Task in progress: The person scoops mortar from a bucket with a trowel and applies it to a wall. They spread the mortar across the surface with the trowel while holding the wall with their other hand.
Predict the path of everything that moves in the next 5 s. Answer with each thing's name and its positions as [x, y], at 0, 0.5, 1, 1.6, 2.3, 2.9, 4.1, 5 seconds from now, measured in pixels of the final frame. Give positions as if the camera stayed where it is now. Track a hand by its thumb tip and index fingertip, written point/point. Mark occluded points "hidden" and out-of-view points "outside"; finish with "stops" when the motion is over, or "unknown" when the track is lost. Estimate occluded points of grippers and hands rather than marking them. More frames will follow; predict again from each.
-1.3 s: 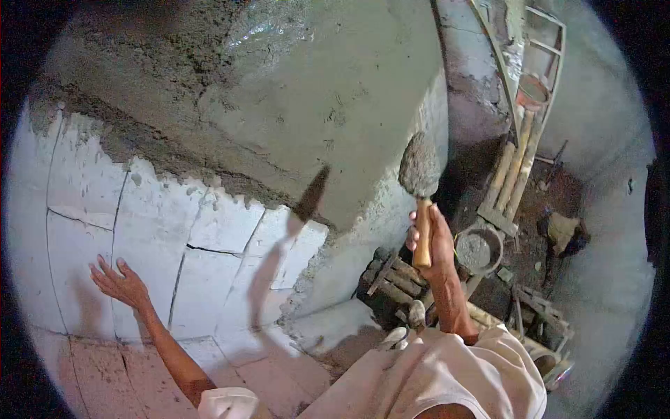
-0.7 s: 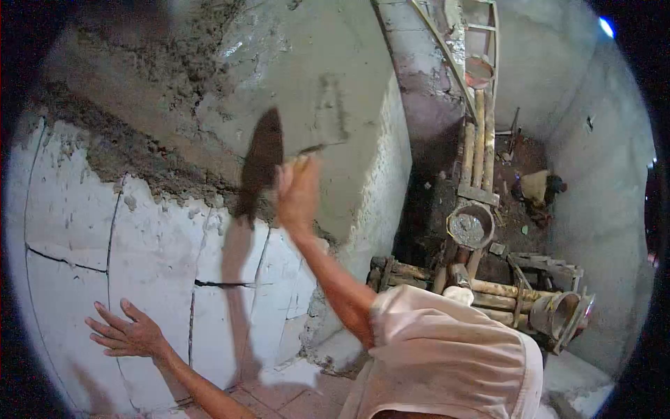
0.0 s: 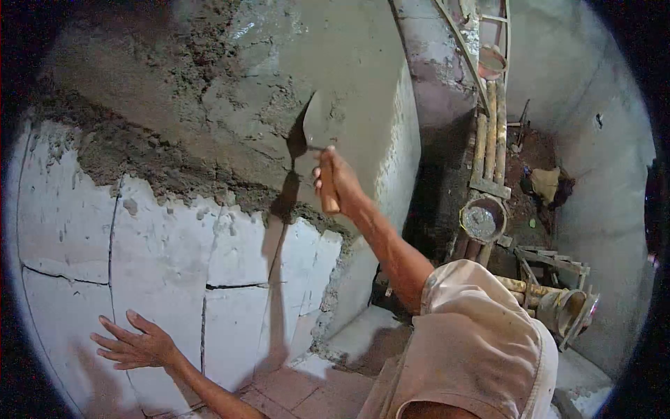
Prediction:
wooden-handled trowel: [325, 141] [245, 200] [297, 133] [277, 180] [304, 210] [250, 210] [286, 151] [300, 212]
right hand: [331, 142]/[318, 155] [258, 220]/[255, 234] [302, 136]/[285, 151] [297, 199]/[306, 205] [310, 218]/[299, 232] [271, 237]/[282, 239] [299, 166]/[312, 164] [305, 227]/[305, 240]

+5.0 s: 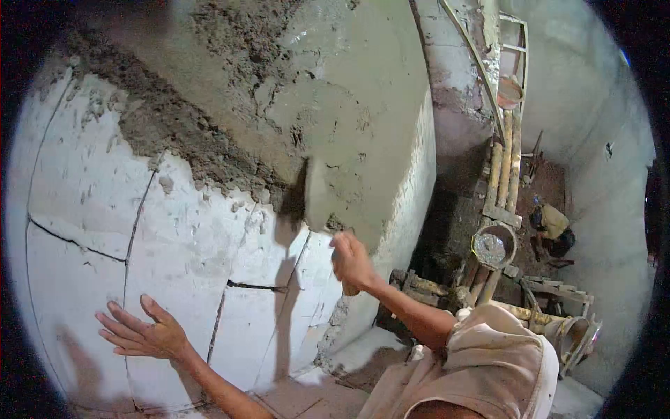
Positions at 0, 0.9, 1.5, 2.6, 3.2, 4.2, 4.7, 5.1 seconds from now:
wooden-handled trowel: [332, 218] [545, 277] [527, 241] [514, 245] [497, 259] [525, 171] outside outside
mortar bucket with yellow handle: [493, 246] [493, 246] [493, 246] [493, 228] [497, 222] [514, 228] stops
left hand: [140, 293]/[107, 298] [198, 310]/[167, 314] [437, 274]/[415, 283] [478, 243]/[477, 251] [482, 244]/[480, 251] [266, 292]/[225, 298] [144, 197]/[109, 194] [151, 192]/[113, 189]
right hand: [336, 233]/[333, 246] [533, 283]/[534, 277] [532, 254]/[534, 247] [524, 250]/[521, 240] [500, 257]/[503, 260] [535, 182]/[528, 190] outside [254, 2]/outside

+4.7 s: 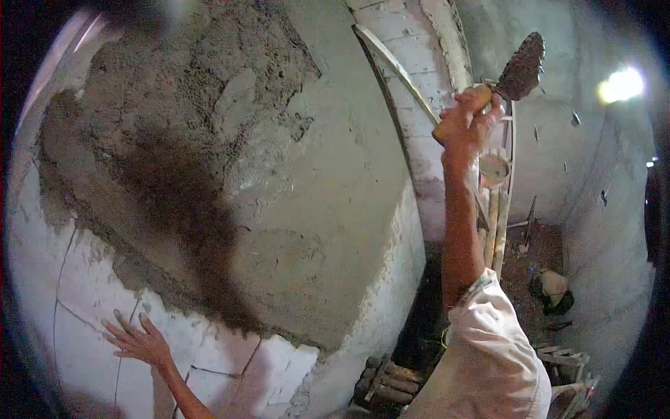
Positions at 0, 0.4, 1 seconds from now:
wooden-handled trowel: [505, 82] [173, 180] [320, 114]
left hand: [134, 312]/[112, 307] [138, 309]/[114, 306] [151, 306]/[127, 309]
right hand: [468, 89]/[476, 89] [171, 210]/[183, 187] [328, 114]/[315, 126]

